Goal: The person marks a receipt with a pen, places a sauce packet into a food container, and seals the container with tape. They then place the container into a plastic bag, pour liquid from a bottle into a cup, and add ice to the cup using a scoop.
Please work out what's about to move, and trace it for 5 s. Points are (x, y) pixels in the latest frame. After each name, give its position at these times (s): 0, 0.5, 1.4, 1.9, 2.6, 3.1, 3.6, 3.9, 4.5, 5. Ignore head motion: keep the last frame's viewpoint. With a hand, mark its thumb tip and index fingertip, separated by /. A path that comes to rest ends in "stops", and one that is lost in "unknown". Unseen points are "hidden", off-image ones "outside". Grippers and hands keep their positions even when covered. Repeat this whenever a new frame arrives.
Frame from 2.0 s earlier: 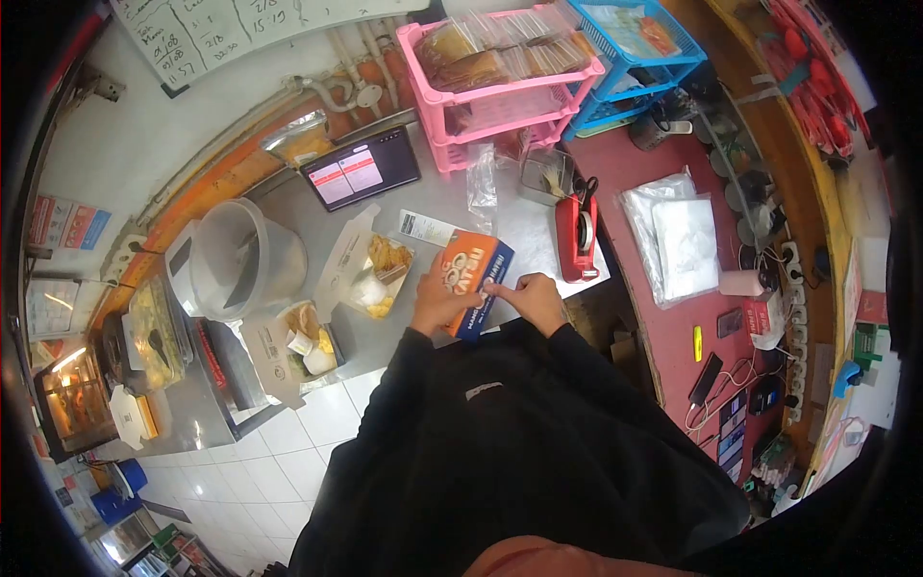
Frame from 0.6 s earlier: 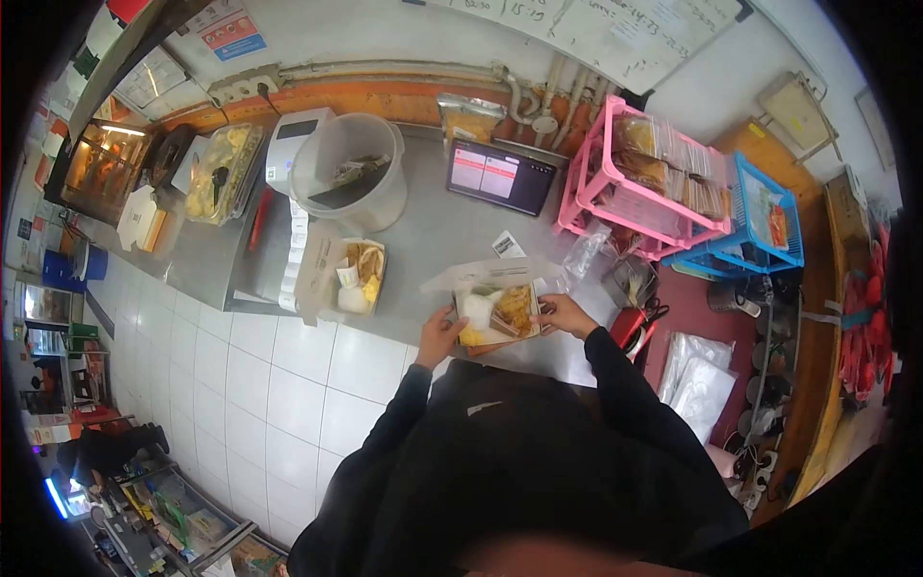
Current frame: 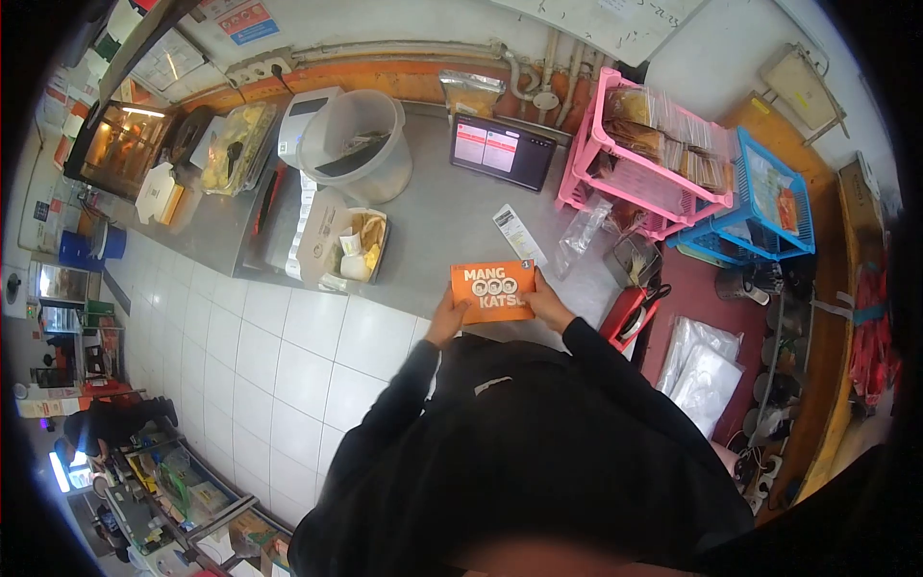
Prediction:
orange and blue food box: (493, 291) (495, 291) (489, 285) (502, 295) (508, 296) (524, 277) (502, 282) stops
white paper receipt: (518, 235) (518, 235) (518, 235) (518, 235) (518, 235) (518, 235) (518, 235) (518, 235) (514, 231) (497, 286)
left hand: (465, 294)/(464, 280) (452, 272)/(458, 283) (477, 317)/(497, 300) (493, 324)/(497, 262) (497, 318)/(507, 263) (524, 295)/(517, 241) (496, 291)/(487, 250) (491, 295)/(510, 262) (494, 273)/(487, 244) (492, 292)/(483, 264)
right hand: (519, 290)/(527, 264) (533, 269)/(529, 277) (509, 316)/(487, 289) (508, 317)/(505, 276) (623, 357)/(619, 366) (545, 305)/(538, 311) (513, 288)/(527, 312) (533, 291)/(534, 300) (516, 233)/(526, 221) (503, 278)/(515, 272)

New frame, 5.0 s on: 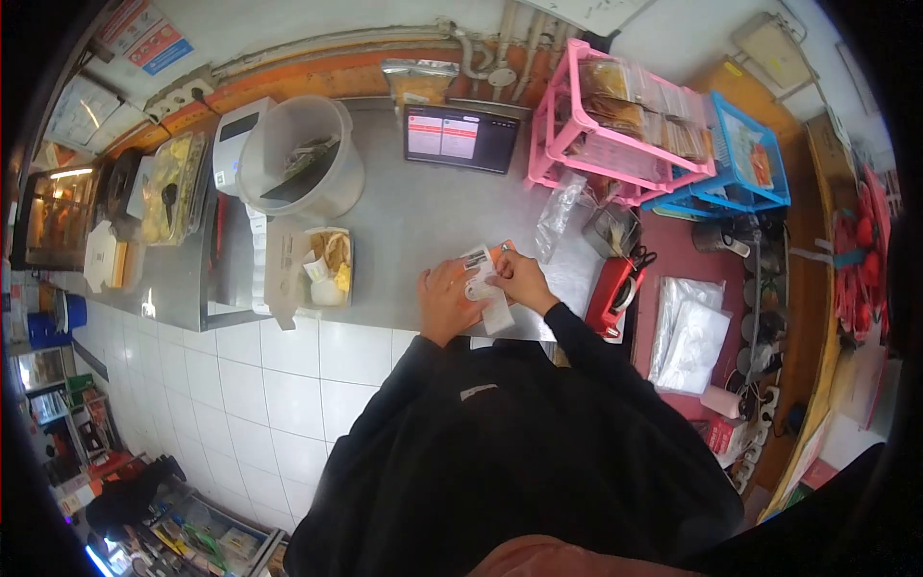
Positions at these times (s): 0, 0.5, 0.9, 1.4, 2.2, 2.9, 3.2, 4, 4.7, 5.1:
orange and blue food box: (483, 277) (483, 277) (483, 277) (483, 277) (482, 286) (505, 274) stops
white paper receipt: (487, 290) (495, 289) (495, 289) (481, 276) (490, 289) (503, 284) stops
clear plastic carrier bag: (692, 346) (692, 346) (692, 346) (692, 346) (692, 346) (702, 355) (701, 357) (756, 429) (688, 470) (664, 448)
left hand: (486, 299)/(472, 272) (498, 308)/(480, 268) (499, 311)/(482, 268) (496, 313)/(482, 267) (480, 299)/(448, 272) (622, 304)/(613, 274) (663, 340)/(672, 318) (704, 375)/(696, 368) (686, 452)/(690, 448) (670, 431)/(669, 424)
right hand: (491, 278)/(502, 270) (621, 312)/(616, 314) (605, 340)/(599, 352) (485, 301)/(488, 296) (509, 284)/(522, 262) (684, 345)/(684, 346) (688, 345)/(689, 344) (760, 439)/(758, 441) (682, 497)/(681, 500) (666, 503)/(666, 511)

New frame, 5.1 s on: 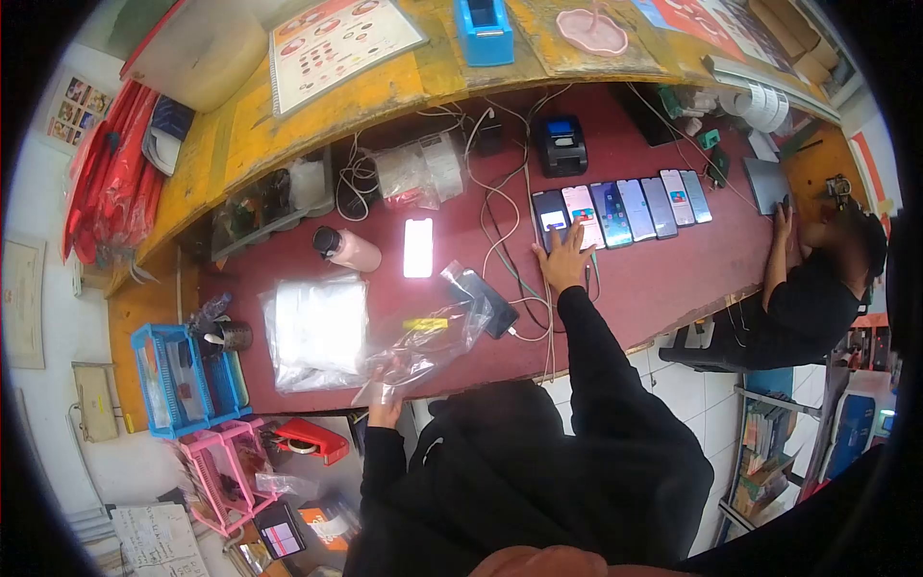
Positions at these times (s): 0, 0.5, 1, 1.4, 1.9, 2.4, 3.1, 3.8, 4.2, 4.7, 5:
clear plastic carrier bag: (423, 343) (369, 396) (324, 518) (314, 533) (251, 563) (287, 564) (241, 462) (266, 455) (267, 453) (270, 458) (274, 464)
left hand: (386, 370)/(387, 358) (369, 412)/(368, 403) (330, 539)/(326, 544) (293, 520)/(293, 518) (236, 563)/(232, 564) outside/(288, 576) (271, 473)/(238, 467) (292, 492)/(266, 490) (290, 491)/(263, 487) (293, 495)/(267, 493) (293, 501)/(269, 497)
right hand: (536, 246)/(556, 226) (390, 358)/(400, 348) (303, 487)/(297, 484) (324, 558)/(325, 559) (248, 556)/(211, 551) (228, 521)/(231, 522) (235, 434)/(228, 431) (281, 154)/(284, 139) (283, 162)/(283, 143) (285, 174)/(283, 153) (281, 150)/(280, 142)

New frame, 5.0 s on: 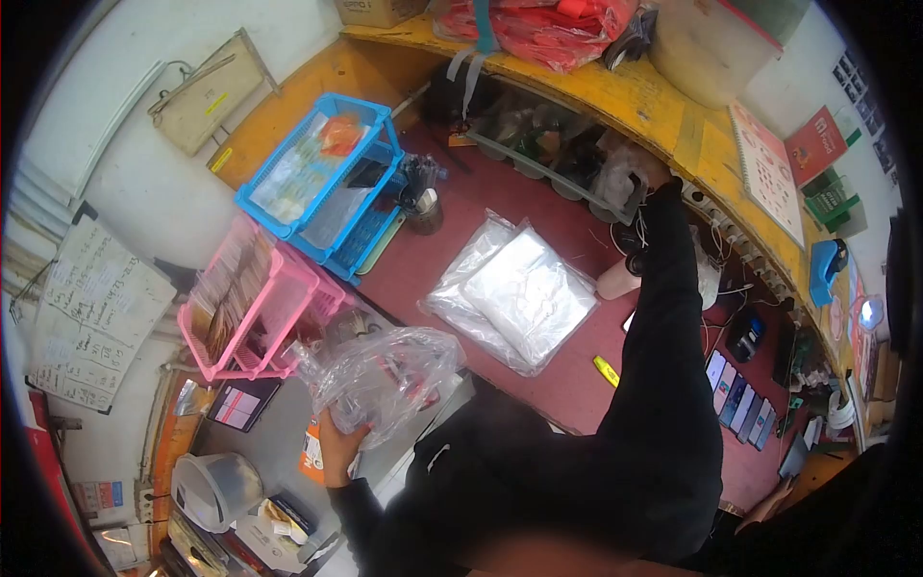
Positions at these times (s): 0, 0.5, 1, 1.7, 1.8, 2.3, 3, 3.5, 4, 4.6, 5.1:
orange and blue food box: (336, 473) (336, 473) (336, 473) (336, 473) (336, 473) (269, 446) (344, 454) (348, 456) (317, 487) hidden hidden
orange and blue food box: (313, 452) (313, 452) (313, 452) (272, 453) (268, 460) (268, 460) (268, 460) (268, 460) (268, 460) (263, 507) (331, 481)
white paper receipt: (327, 450) (327, 450) (327, 450) (266, 452) (264, 462) (264, 462) (264, 462) (264, 462) (264, 462) (300, 475) (336, 486)
clear plastic carrier bag: (389, 378) (402, 391) (407, 387) (419, 438) (416, 444) (397, 432) (379, 420) (391, 432) (396, 442) (412, 439) (376, 445)
small translucent plastic bag: (620, 179) (358, 313) (336, 409) hidden hidden hidden hidden hidden hidden hidden hidden
left hand: (369, 428)/(334, 399) (380, 469)/(334, 431) (389, 478)/(347, 446) (375, 489)/(372, 475) (364, 500)/(364, 480) (355, 510)/(313, 484) (344, 512)/(314, 484) (324, 515)/(307, 492) (352, 520)/(321, 495) (332, 528)/(307, 502) (324, 534)/(289, 504)
right hand: (631, 148)/(631, 141) (365, 321)/(349, 330) (350, 447)/(347, 436) (286, 455)/(254, 461) (292, 469)/(255, 471) (282, 466)/(239, 437) (342, 470)/(319, 462) (347, 472)/(321, 466) (275, 499)/(254, 486) (276, 541)/(223, 488) (353, 488)/(316, 474)

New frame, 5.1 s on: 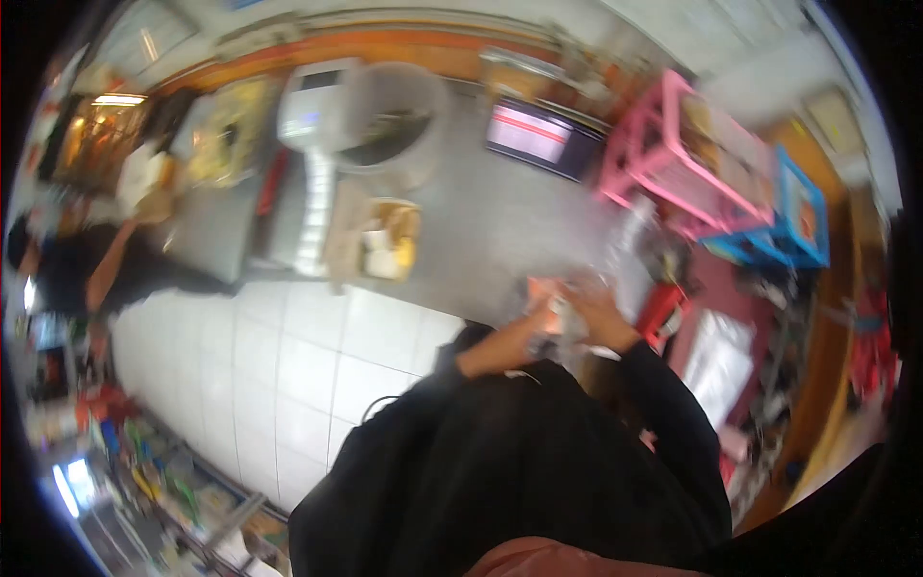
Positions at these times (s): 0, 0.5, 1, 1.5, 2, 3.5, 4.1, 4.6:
orange and blue food box: (557, 307) (578, 298) stops
white paper receipt: (567, 320) (583, 298) (583, 298) (583, 298) (583, 298) (583, 298) (583, 298) hidden
clear plastic carrier bag: (565, 314) (595, 284) (546, 284) (546, 284) (546, 284) (575, 299) (592, 302) (592, 302)
left hand: (555, 359)/(560, 293) (586, 292)/(569, 212) (491, 240)/(500, 209) (587, 289)/(555, 252) (566, 275)/(536, 240) (578, 277)/(576, 212) (549, 274)/(537, 250) (477, 443)/(464, 446)
right hand: (571, 338)/(565, 290) (662, 330)/(680, 316) (785, 313)/(784, 312) (791, 288)/(794, 287) (840, 307)/(839, 307) (662, 337)/(664, 327) (723, 331)/(730, 320) (594, 453)/(591, 444)

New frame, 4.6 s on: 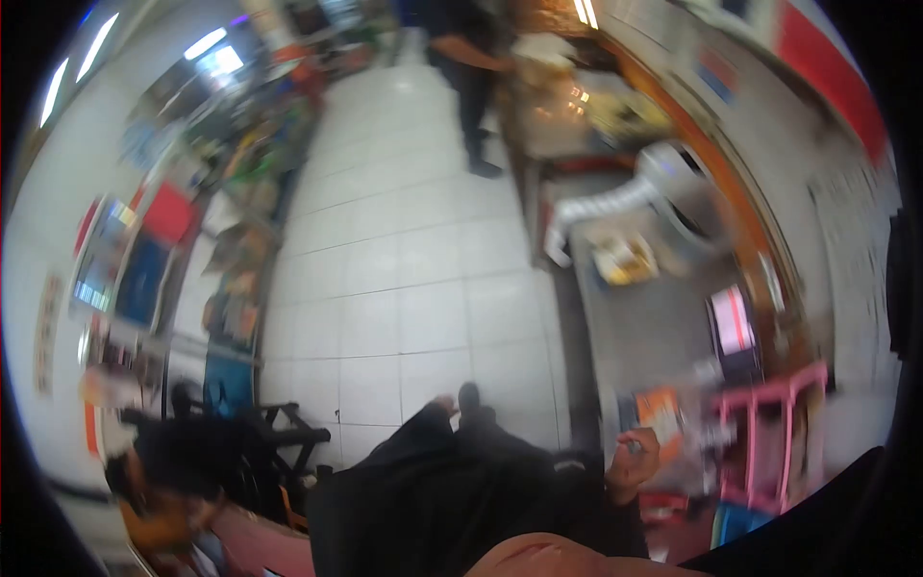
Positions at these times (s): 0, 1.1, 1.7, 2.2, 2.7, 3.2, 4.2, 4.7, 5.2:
clear plastic cup: hidden hidden (217, 146) (217, 146) (217, 146) (215, 143) (205, 132) (211, 167) (211, 169)
left hand: (463, 412)/(451, 403) (290, 266)/(290, 270) (268, 252)/(267, 258) (244, 179)/(245, 182) (246, 219)/(247, 225) (233, 198)/(234, 203) (208, 153)/(208, 158) (211, 157)/(203, 160) (210, 160)/(202, 163)
right hand: (619, 443)/(628, 432) (415, 219)/(423, 215) (317, 178)/(321, 178) (322, 148)/(325, 148) (214, 143)/(216, 143) (211, 140)/(206, 140) (201, 126)/(199, 126) (212, 152)/(211, 152) (205, 155)/(206, 144)

